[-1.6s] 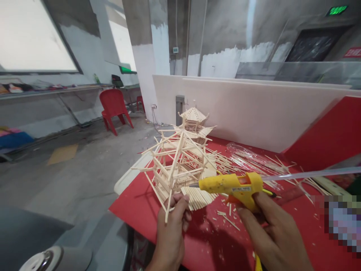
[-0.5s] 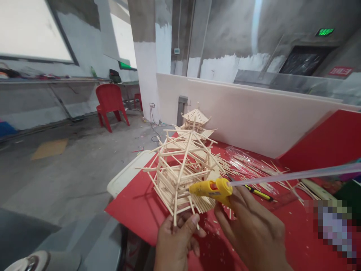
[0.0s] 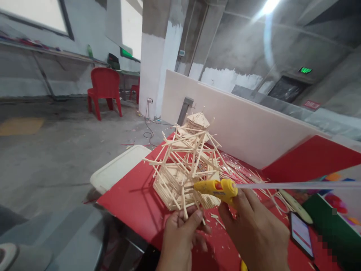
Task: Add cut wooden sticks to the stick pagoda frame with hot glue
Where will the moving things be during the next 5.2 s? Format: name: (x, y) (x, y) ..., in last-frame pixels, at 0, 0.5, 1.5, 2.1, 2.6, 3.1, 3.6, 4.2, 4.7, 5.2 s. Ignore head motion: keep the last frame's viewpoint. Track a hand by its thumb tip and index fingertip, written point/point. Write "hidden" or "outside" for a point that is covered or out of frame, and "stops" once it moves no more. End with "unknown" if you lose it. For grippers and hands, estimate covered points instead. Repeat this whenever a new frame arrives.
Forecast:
yellow hot glue gun: (220, 190) (228, 188) (240, 203) (261, 197) (253, 198) (244, 200) stops
short wooden stick: (200, 215) (195, 210) (194, 216) (201, 215) (204, 212) (203, 207) (200, 199) (198, 195) stops
left hand: (205, 209)/(199, 210) (200, 205)/(198, 209) (196, 210)/(194, 217) (208, 208)/(198, 215) (211, 207)/(202, 217) (210, 202)/(199, 212) (199, 201)/(192, 208) (197, 198)/(189, 202) (200, 193)/(195, 198) (202, 193)/(195, 197)
right hand: (229, 197)/(233, 196) (225, 200)/(230, 190) (240, 221)/(246, 214) (263, 203)/(266, 213) unknown

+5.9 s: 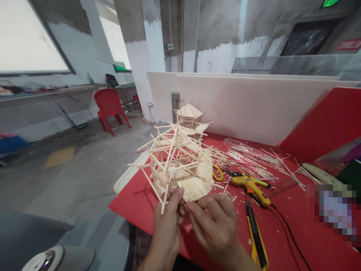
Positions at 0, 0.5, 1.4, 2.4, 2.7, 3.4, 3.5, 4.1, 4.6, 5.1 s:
left hand: (184, 188)/(180, 195) (184, 189)/(180, 194) (184, 190)/(180, 195) (185, 189)/(180, 195) (182, 191)/(180, 196) (224, 213)/(218, 217) (229, 211)/(223, 216) (226, 187)/(219, 184) (227, 188)/(225, 193) (249, 232)/(260, 252)
right hand: (193, 209)/(188, 203) (191, 213)/(190, 209) (192, 212)/(187, 201) (193, 212)/(186, 201) (194, 216)/(189, 202) (244, 214)/(240, 217) (249, 212)/(248, 219) (231, 155)/(232, 151) (230, 150)/(230, 147) (296, 193)/(278, 195)

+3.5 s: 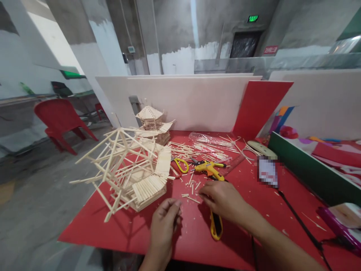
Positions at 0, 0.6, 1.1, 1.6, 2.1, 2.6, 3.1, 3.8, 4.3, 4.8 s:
long wooden stick: hidden hidden hidden (196, 203) (186, 223) (192, 205) (163, 262) (146, 242) (148, 240) (147, 240)
left hand: (182, 201)/(179, 207) (183, 180)/(180, 179) (185, 181)/(186, 185) (187, 213)/(199, 227) (174, 254)/(174, 269) (179, 235)/(176, 243) (140, 227)/(145, 224) (130, 203)/(129, 205) (131, 206)/(131, 212) (135, 209)/(133, 216)
right hand: (203, 196)/(203, 202) (193, 149)/(194, 145) (192, 145)/(193, 142) (222, 170)/(215, 175) (210, 192)/(201, 190) (210, 183)/(204, 169) (160, 264)/(143, 266) (140, 227)/(128, 219) (140, 227)/(128, 219) (141, 224)/(130, 217)

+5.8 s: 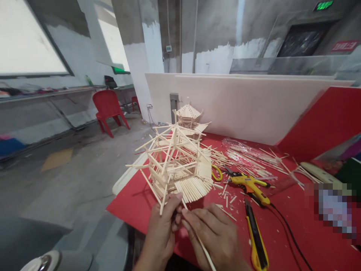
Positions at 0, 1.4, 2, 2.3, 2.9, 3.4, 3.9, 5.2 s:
yellow hot glue gun: (248, 184) (248, 184) (248, 184) (248, 184) (248, 184) (248, 184) (249, 181) (313, 234)
long wooden stick: (195, 230) (194, 225) (194, 224) (193, 226) (222, 240) (234, 230) (239, 186) (236, 179)
left hand: (182, 193)/(179, 204) (182, 193)/(176, 206) (183, 193)/(177, 206) (181, 195)/(179, 214) (223, 241)/(226, 249) (235, 230)/(236, 243) (231, 203)/(228, 212) (234, 199)/(227, 203)
right hand: (191, 223)/(182, 212) (187, 202)/(174, 212) (187, 202)/(177, 213) (187, 207)/(175, 220) (241, 250)/(239, 253) (248, 237)/(243, 235) (256, 189)/(261, 187) (242, 187)/(244, 176)

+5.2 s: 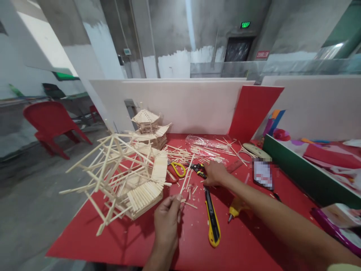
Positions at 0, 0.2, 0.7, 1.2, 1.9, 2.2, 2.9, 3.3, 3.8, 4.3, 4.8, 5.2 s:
black and yellow snips: (200, 170) (204, 166) (225, 202) (220, 202) (214, 203) (215, 200) (214, 199) (220, 205) (204, 177) (197, 163) stops
long wooden stick: (187, 176) (190, 171) (195, 164) (202, 169) (207, 170) (208, 168) (207, 166) (203, 170) (189, 178) stops
short wooden stick piece: hidden hidden hidden hidden hidden hidden hidden hidden (185, 195) (184, 199) (181, 210) (175, 222)
left hand: (184, 195)/(182, 200) (187, 190)/(185, 193) (194, 184)/(193, 188) (196, 191)/(195, 199) (198, 194)/(201, 200) (199, 189)/(200, 199) (201, 186)/(198, 197) (196, 186)/(196, 192) (187, 186)/(188, 195) (186, 192)/(186, 199) (184, 203)/(185, 210) (178, 216)/(180, 216)
right hand: (201, 180)/(202, 170) (206, 172)/(207, 169) (244, 238)/(217, 204) unknown

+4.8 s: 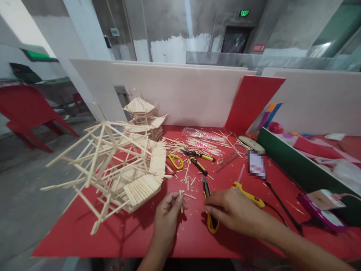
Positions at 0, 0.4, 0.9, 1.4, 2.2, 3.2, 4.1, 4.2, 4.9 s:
yellow hot glue gun: (243, 191) (243, 191) (243, 191) (243, 191) (243, 191) (241, 188) (183, 178) (180, 177) (172, 177)
scissors with yellow and red handles: (174, 162) (174, 162) (186, 164) (202, 167) (180, 182) (180, 182) hidden hidden hidden
short wooden stick piece: (181, 202) (176, 214) (171, 221) (174, 221) (171, 221) (183, 231) (125, 218) (123, 217) (126, 210)
left hand: (184, 195)/(185, 202) (179, 208)/(181, 208) (173, 215)/(176, 210) (175, 213)/(177, 209) (175, 218)/(169, 214) (184, 223)/(180, 224) (126, 211)/(124, 221) (126, 209)/(125, 220) (125, 200)/(123, 206)
right hand: (209, 204)/(210, 209) (197, 201)/(196, 203) (166, 166)/(168, 160) (190, 165)/(190, 159) (223, 181)/(217, 173) (248, 198)/(246, 196) (186, 197)/(193, 200) (182, 196)/(187, 198) (177, 194)/(180, 196)

